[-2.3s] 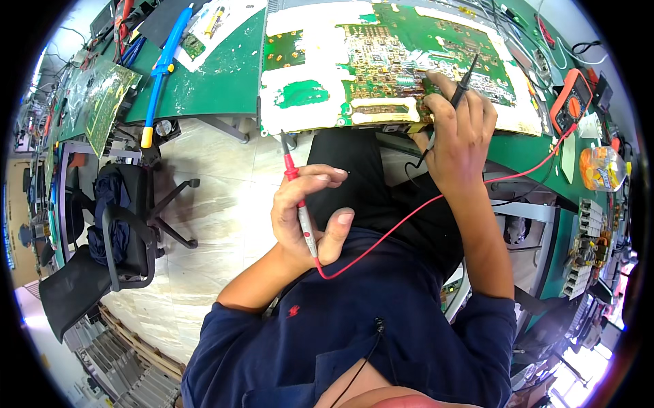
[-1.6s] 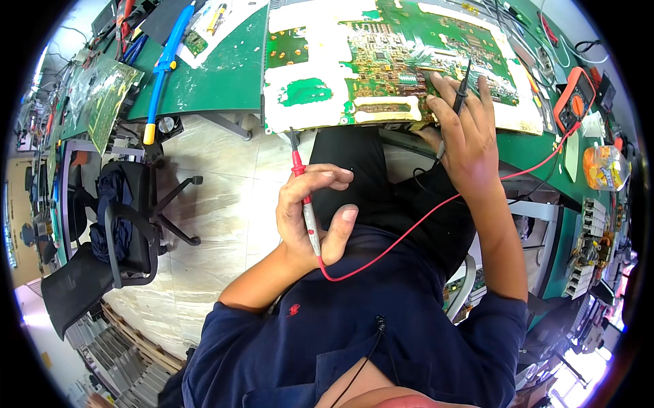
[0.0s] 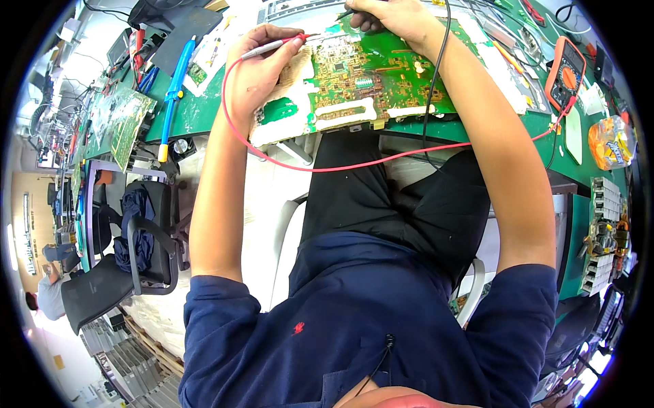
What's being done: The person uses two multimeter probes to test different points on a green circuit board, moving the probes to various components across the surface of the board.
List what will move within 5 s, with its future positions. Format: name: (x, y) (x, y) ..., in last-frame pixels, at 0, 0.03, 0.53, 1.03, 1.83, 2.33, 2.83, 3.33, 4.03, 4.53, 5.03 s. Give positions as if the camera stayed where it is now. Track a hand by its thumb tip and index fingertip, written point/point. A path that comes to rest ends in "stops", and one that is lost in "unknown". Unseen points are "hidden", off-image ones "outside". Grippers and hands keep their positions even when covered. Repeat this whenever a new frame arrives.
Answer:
red and grey multimeter probe: (276, 45) (276, 45) (277, 43) (278, 41) (281, 41) (273, 44) (267, 36) (266, 23) (269, 24) (282, 20) (281, 19)
black and grey multimeter probe: (355, 10) (354, 11) (352, 14) (350, 18) (354, 16) (361, 4) outside outside (341, 1) outside outside
left hand: (302, 40)/(300, 35) (302, 40)/(301, 35) (303, 40)/(302, 35) (306, 38)/(306, 33) (307, 38)/(304, 34) (296, 40)/(297, 38) (293, 33)/(294, 33) (291, 23)/(291, 25) (294, 25)/(294, 26) (305, 24)/(303, 25) (304, 20)/(301, 19)
right hand: (346, 0)/(346, 12) (347, 1)/(346, 12) (347, 3)/(345, 14) (345, 7)/(346, 17) (345, 8)/(346, 18) (334, 13)/(336, 22) (323, 14)/(329, 21) (317, 13)/(325, 23) (318, 13)/(326, 23) (326, 11)/(335, 22) (338, 5)/(343, 19)

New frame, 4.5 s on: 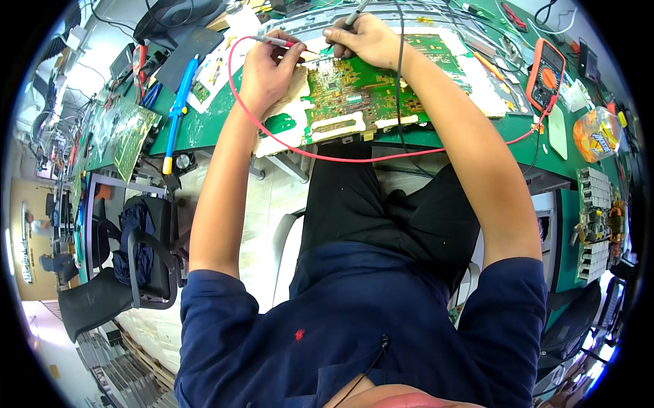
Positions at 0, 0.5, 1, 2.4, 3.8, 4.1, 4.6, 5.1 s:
black and grey multimeter probe: (350, 19) (352, 21) (350, 25) (333, 40) (349, 21) (348, 22) (345, 25) (332, 40)

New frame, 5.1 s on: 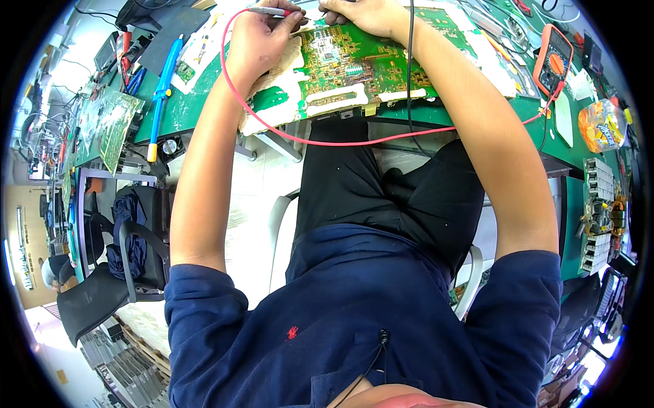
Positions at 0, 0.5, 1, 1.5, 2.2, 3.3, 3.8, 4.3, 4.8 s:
red and grey multimeter probe: (276, 12) (258, 12) (268, 14) (272, 11) (263, 14) (252, 22) stops
black and grey multimeter probe: (326, 12) outside outside outside outside outside outside stops
left hand: (293, 15)/(296, 15) (303, 9)/(301, 11) (287, 15)/(289, 14) (295, 13)/(295, 14) (289, 18)/(288, 16) (277, 22)/(274, 15) stops
right hand: (320, 2)/(327, 13) outside/(321, 6) (307, 7)/(314, 11) (317, 4)/(321, 11) (319, 1)/(329, 13) (336, 2)/(332, 11) (331, 2)/(332, 14) stops

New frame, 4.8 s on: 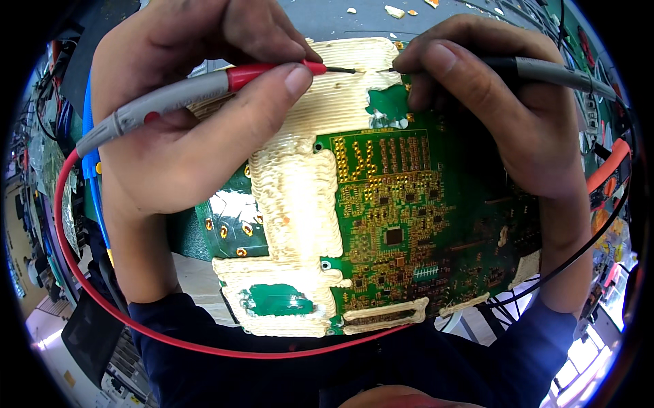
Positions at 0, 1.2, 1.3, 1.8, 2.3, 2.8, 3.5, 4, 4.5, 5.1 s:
red and grey multimeter probe: (204, 88) (194, 46) (187, 48) (196, 54) (237, 154) (246, 173) (229, 183) (235, 181) (264, 198) (258, 168)
black and grey multimeter probe: (519, 68) (393, 8) (413, 18) (521, 83) (527, 143) (519, 161) (505, 168) (473, 189) (437, 181) (443, 178)
left hand: (279, 83)/(266, 61) (256, 49)/(248, 41) (257, 49)/(257, 40) (277, 57)/(271, 45) (300, 113)/(288, 90) (298, 126)/(299, 102) (283, 132)/(276, 112) (291, 131)/(276, 115) (319, 136)/(321, 115) (334, 120)/(330, 108)
right hand: (425, 49)/(403, 64) (356, 52)/(365, 66) (359, 44)/(362, 54) (439, 63)/(412, 55) (455, 131)/(431, 71) (461, 129)/(443, 95) (443, 129)/(427, 97) (424, 141)/(407, 107) (411, 143)/(394, 106) (418, 139)/(403, 101)

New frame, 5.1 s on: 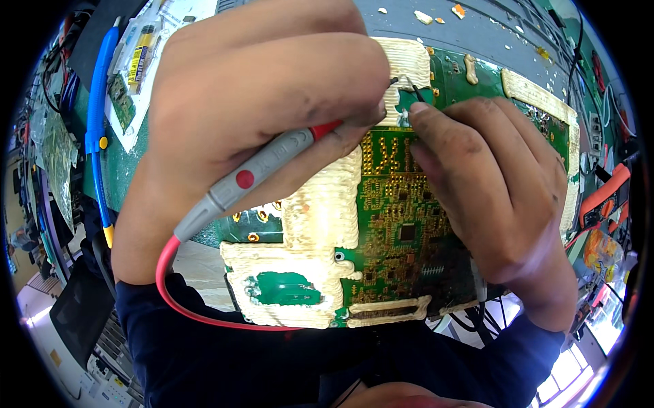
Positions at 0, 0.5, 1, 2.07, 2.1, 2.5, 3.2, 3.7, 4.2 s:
red and grey multimeter probe: (274, 157) (288, 207) (262, 190) (274, 186) (274, 186) (278, 183) stops
black and grey multimeter probe: (453, 184) (466, 211) (495, 205) (471, 224) (472, 224) (471, 225) (445, 193) (444, 193) (511, 180)
left hand: (353, 117)/(354, 105) (344, 145)/(358, 134) (338, 136)/(341, 129) (345, 138)/(343, 126) (345, 139)/(344, 125) (352, 132)/(348, 120) (345, 134)/(348, 123) (358, 135)/(348, 128) (360, 134)/(361, 126)
right hand: (431, 143)/(424, 106) (437, 137)/(425, 108) (459, 141)/(440, 112) (441, 145)/(428, 123) (441, 145)/(429, 123) (442, 150)/(427, 121) (427, 154)/(412, 114) (427, 155)/(409, 111) (462, 96)/(439, 51)

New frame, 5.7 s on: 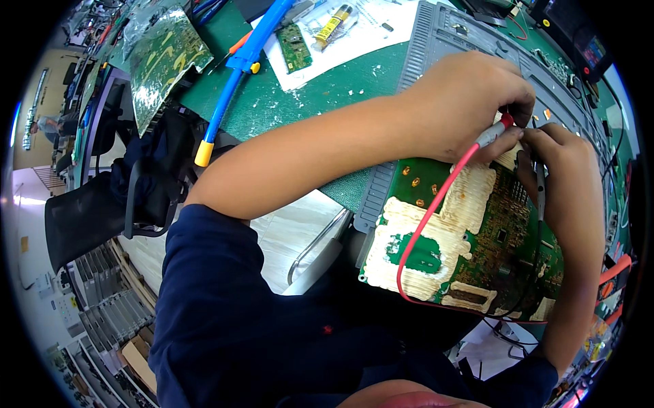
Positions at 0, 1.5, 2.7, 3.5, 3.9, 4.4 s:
red and grey multimeter probe: (493, 133) (517, 125) (462, 110) (461, 105) (461, 105) (466, 110)
black and grey multimeter probe: (539, 173) (544, 165) (560, 171) (550, 184) stops
left hand: (511, 133)/(514, 118) (519, 141)/(524, 123) (504, 119)/(506, 113) (508, 120)/(507, 112) (506, 119)/(505, 111) (510, 125)/(512, 116)
right hand: (534, 163)/(534, 151) (550, 162)/(540, 134) (533, 142)/(536, 129) (536, 166)/(536, 150) (534, 165)/(535, 149) (534, 154)/(529, 140)

